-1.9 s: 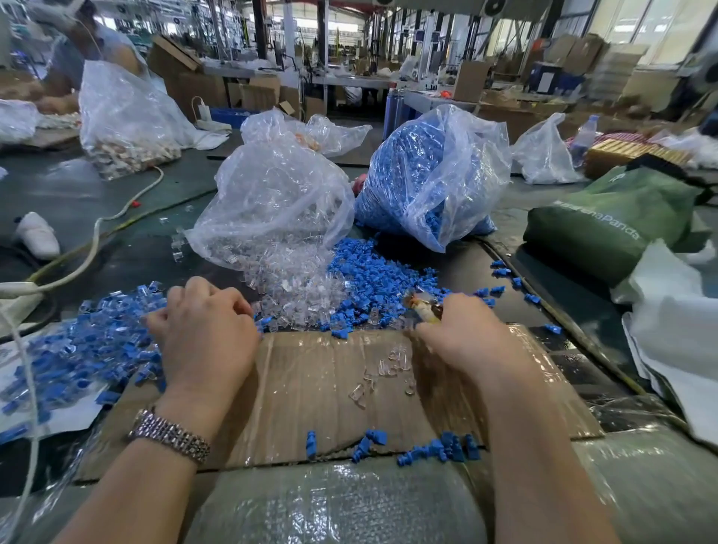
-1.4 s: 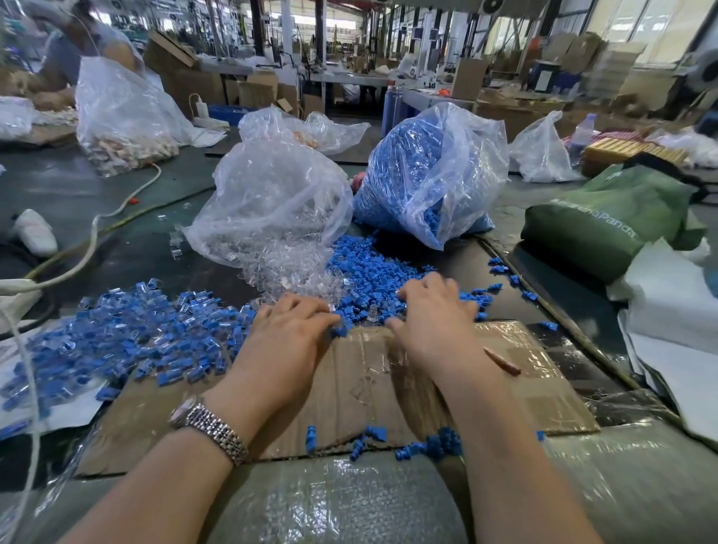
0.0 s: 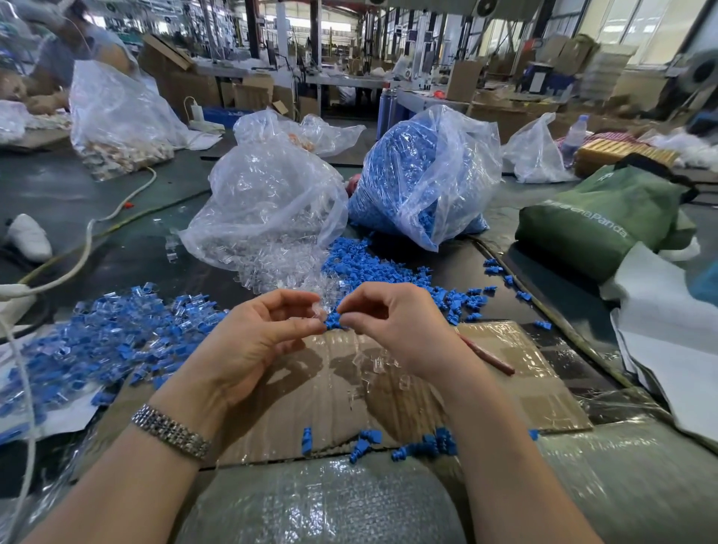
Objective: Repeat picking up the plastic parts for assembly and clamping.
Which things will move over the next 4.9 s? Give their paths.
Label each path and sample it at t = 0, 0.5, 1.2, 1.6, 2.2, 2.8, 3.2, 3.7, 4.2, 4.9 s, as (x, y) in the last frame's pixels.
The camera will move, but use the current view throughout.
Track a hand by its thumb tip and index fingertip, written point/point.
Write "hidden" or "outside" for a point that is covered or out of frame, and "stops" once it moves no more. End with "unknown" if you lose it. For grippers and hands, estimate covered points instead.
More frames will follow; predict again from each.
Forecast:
pliers with red and taped yellow handles: (473, 348) (473, 348) (473, 348) (446, 334) (422, 321) (374, 312) (349, 318) (348, 320) (423, 309) (427, 315)
small blue plastic part: (334, 317) (328, 319) (331, 315) (330, 311) (325, 305) (306, 278) (311, 285) (309, 288) hidden hidden
small clear plastic part: (319, 312) (322, 318) (325, 314) (321, 311) (318, 305) (301, 284) hidden hidden hidden hidden
left hand: (317, 330)/(320, 303) (329, 337)/(328, 315) (327, 327)/(335, 314) (321, 324)/(328, 314) (316, 317)/(324, 307) (298, 293)/(304, 277) (304, 300)/(309, 282) (308, 300)/(313, 284) (207, 308)/(218, 307) (331, 329)/(345, 309)
right hand: (343, 318)/(339, 313) (334, 321)/(330, 317) (338, 313)/(335, 313) (374, 293)/(388, 285) (410, 337)/(432, 347) (366, 330)/(368, 355) (339, 337)/(345, 364) (336, 333)/(351, 352) (413, 322)/(431, 323) (408, 327)/(438, 325)

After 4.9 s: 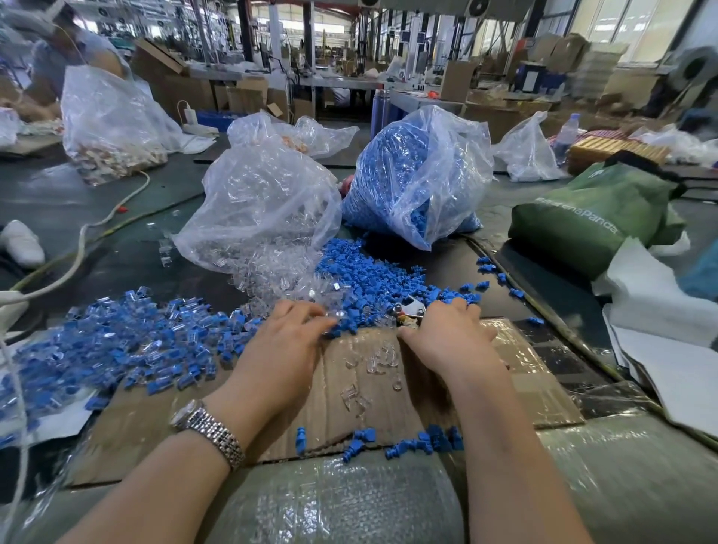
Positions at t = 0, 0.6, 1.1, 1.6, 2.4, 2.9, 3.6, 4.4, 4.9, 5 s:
pliers with red and taped yellow handles: (416, 313) (460, 340) (460, 340) (460, 340) (460, 340) (460, 340) (419, 325) (364, 316) stops
small blue plastic part: hidden hidden hidden hidden (333, 304) (330, 312) (325, 304) (307, 283) (311, 289) (311, 289)
small clear plastic part: hidden (327, 347) (333, 339) (336, 317) (339, 313) (324, 312) (315, 304) hidden hidden hidden
left hand: (324, 330)/(338, 309) (335, 353)/(344, 332) (335, 345)/(347, 324) (330, 327)/(336, 311) (323, 318)/(334, 312) (323, 325)/(333, 313) (319, 318)/(326, 308) (302, 298)/(307, 280) (311, 304)/(315, 288) (310, 304)/(314, 287)
right hand: (401, 326)/(431, 323) (328, 344)/(350, 341) (346, 349)/(353, 348) (359, 316)/(355, 311) (338, 304)/(341, 298) (337, 312)/(340, 307) (407, 339)/(434, 339) (342, 331)/(360, 360) (336, 327)/(358, 351) (335, 327)/(358, 349)

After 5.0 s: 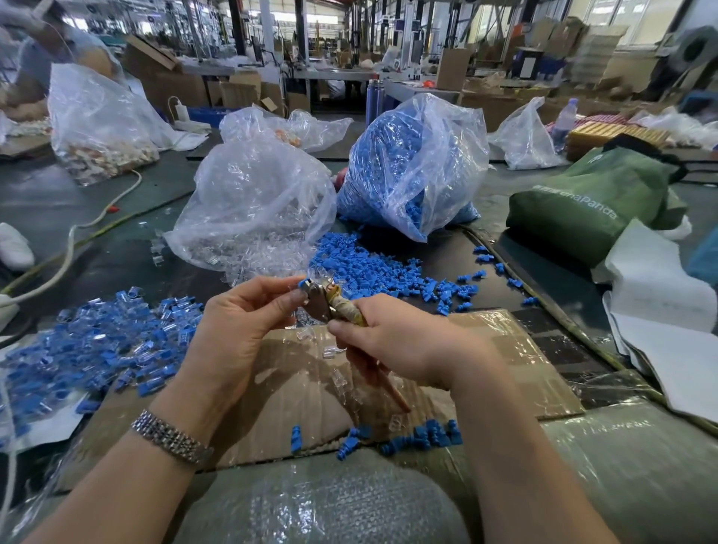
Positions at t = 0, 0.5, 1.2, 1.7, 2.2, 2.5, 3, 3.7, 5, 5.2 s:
pliers with red and taped yellow handles: (348, 315) (403, 283) (463, 352) (463, 352) (463, 352) (463, 352) (401, 303) (396, 310) (327, 312) (334, 298)
small blue plastic part: (302, 285) (219, 300) hidden hidden hidden hidden hidden hidden hidden hidden
small blue plastic part: hidden hidden hidden hidden (322, 309) (320, 317) (314, 309) (307, 294) (300, 285) (290, 272)
small clear plastic part: hidden hidden hidden (306, 324) (313, 313) (314, 316) (307, 310) (300, 298) (289, 282) (287, 279)
left hand: (301, 300)/(305, 283) (230, 298)/(229, 295) (311, 324)/(318, 312) (307, 329)/(310, 312) (311, 324)/(321, 312) (315, 330)/(325, 314) (306, 324)/(316, 311) (299, 310)/(307, 294) (299, 298)/(301, 283) (287, 289)/(290, 269)
right hand: (328, 323)/(352, 345) (386, 294)/(410, 309) (363, 313)/(355, 311) (354, 303)/(351, 306) (332, 310)/(323, 305) (329, 318)/(320, 314) (386, 304)/(408, 285) (421, 332)/(424, 334) (317, 323)/(343, 352) (328, 307)/(335, 340)

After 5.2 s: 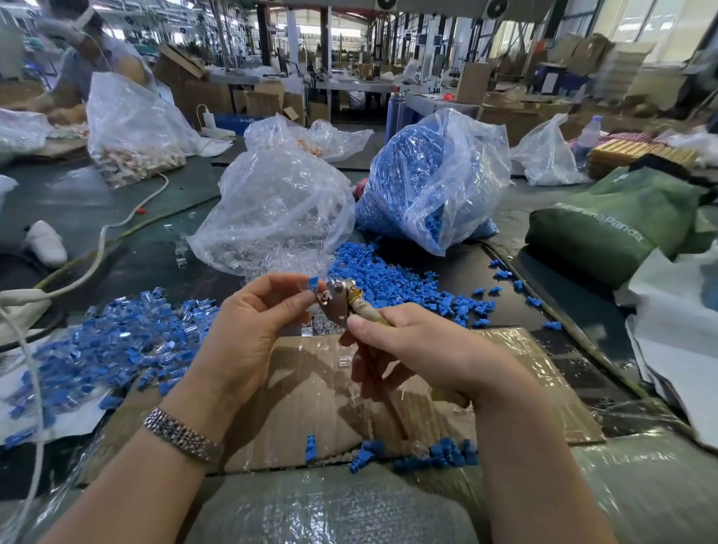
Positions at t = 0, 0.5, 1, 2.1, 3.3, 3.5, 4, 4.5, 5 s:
pliers with red and taped yellow handles: (367, 315) (431, 322) (481, 355) (481, 355) (481, 355) (481, 355) (425, 326) (405, 304) (341, 321)
small blue plastic part: hidden hidden hidden (342, 310) (336, 321) (337, 322) (327, 308) (310, 289) (306, 286)
small clear plastic part: hidden hidden hidden (329, 315) (331, 323) (331, 323) (318, 309) (300, 293) (300, 292)
left hand: (309, 299)/(313, 280) (261, 308)/(275, 301) (314, 330)/(327, 321) (325, 339)/(330, 312) (331, 336)/(339, 322) (330, 336)/(340, 324) (318, 325)/(325, 313) (303, 307)/(308, 292) (303, 302)/(307, 289)
right hand: (348, 319)/(353, 351) (424, 334)/(444, 343) (385, 317)/(379, 313) (348, 312)/(350, 302) (344, 322)/(346, 313) (341, 323)/(344, 312) (422, 339)/(443, 341) (402, 321)/(408, 334) (334, 333)/(348, 354)

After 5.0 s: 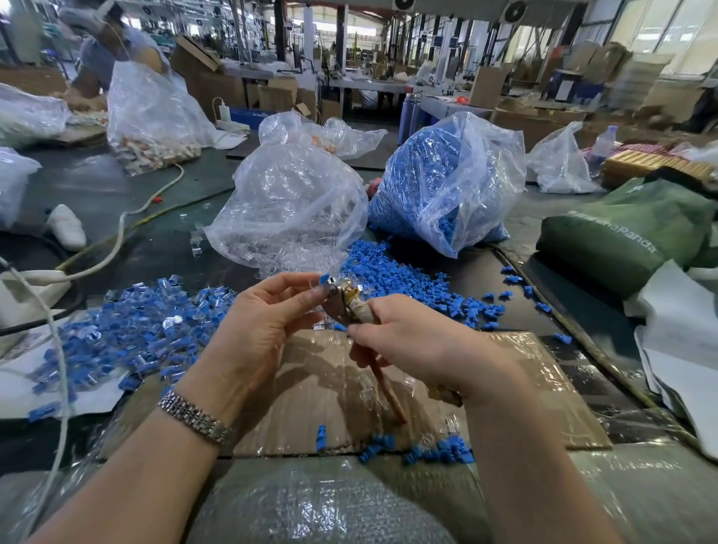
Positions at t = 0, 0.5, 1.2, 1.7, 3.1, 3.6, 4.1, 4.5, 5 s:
pliers with red and taped yellow handles: (362, 314) (359, 319) (424, 325) (423, 317) (500, 353) stops
small clear plastic part: hidden hidden hidden hidden hidden hidden hidden (359, 321) (343, 314)
left hand: (322, 295)/(325, 283) (324, 302)/(332, 288) (272, 306)/(272, 297) (226, 316)/(234, 308) (334, 319)/(338, 303) (336, 324)/(347, 302) (369, 341)/(370, 320) (357, 325)/(365, 315) (344, 314)/(357, 320)
right hand: (349, 327)/(362, 348) (331, 318)/(352, 341) (415, 333)/(439, 328) (406, 329)/(441, 311) (356, 317)/(360, 317) (378, 294)/(383, 298) (376, 295)/(379, 299) (375, 298)/(376, 299) (350, 312)/(350, 309)

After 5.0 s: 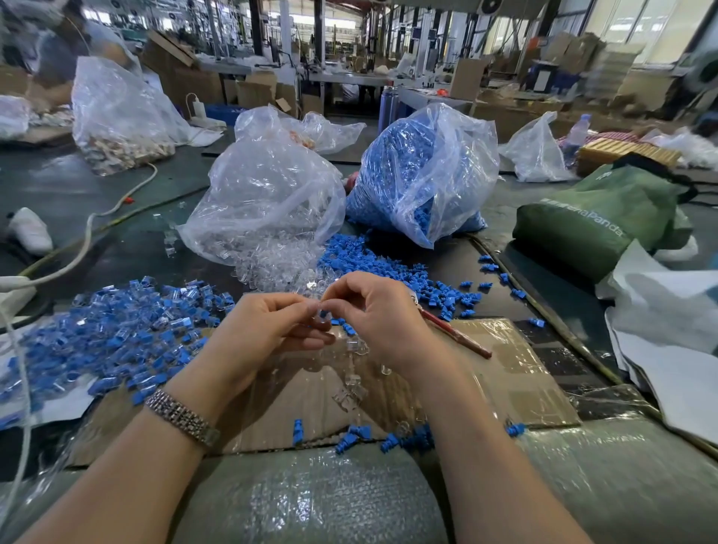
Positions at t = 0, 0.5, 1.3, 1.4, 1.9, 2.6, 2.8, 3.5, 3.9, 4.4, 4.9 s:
pliers with red and taped yellow handles: (445, 328) (445, 328) (445, 328) (445, 328) (400, 309) (379, 297) (349, 307) (343, 308) (372, 286) (408, 313) (480, 349)
small blue plastic part: (323, 313) (321, 297) (323, 303) (323, 304) (317, 293) (307, 277) (306, 276) (312, 280) (261, 282) hidden hidden
small clear plastic part: (316, 307) (312, 292) (317, 299) (317, 300) (311, 290) (301, 281) (298, 281) hidden hidden hidden hidden
left hand: (317, 307)/(331, 313) (314, 315)/(323, 305) (317, 317)/(324, 309) (317, 319)/(323, 309) (309, 307)/(314, 298) (300, 292)/(306, 277) (299, 290)/(305, 273) (307, 291)/(311, 277) (266, 290)/(261, 279) (292, 316)/(306, 287) (332, 338)/(347, 326)
right hand: (324, 305)/(324, 303) (330, 305)/(327, 289) (328, 303)/(327, 306) (329, 304)/(326, 307) (380, 316)/(419, 297) (365, 309)/(374, 329) (339, 322)/(355, 347) (320, 312)/(340, 346) (353, 297)/(382, 318) (393, 323)/(425, 328) (357, 316)/(362, 320)

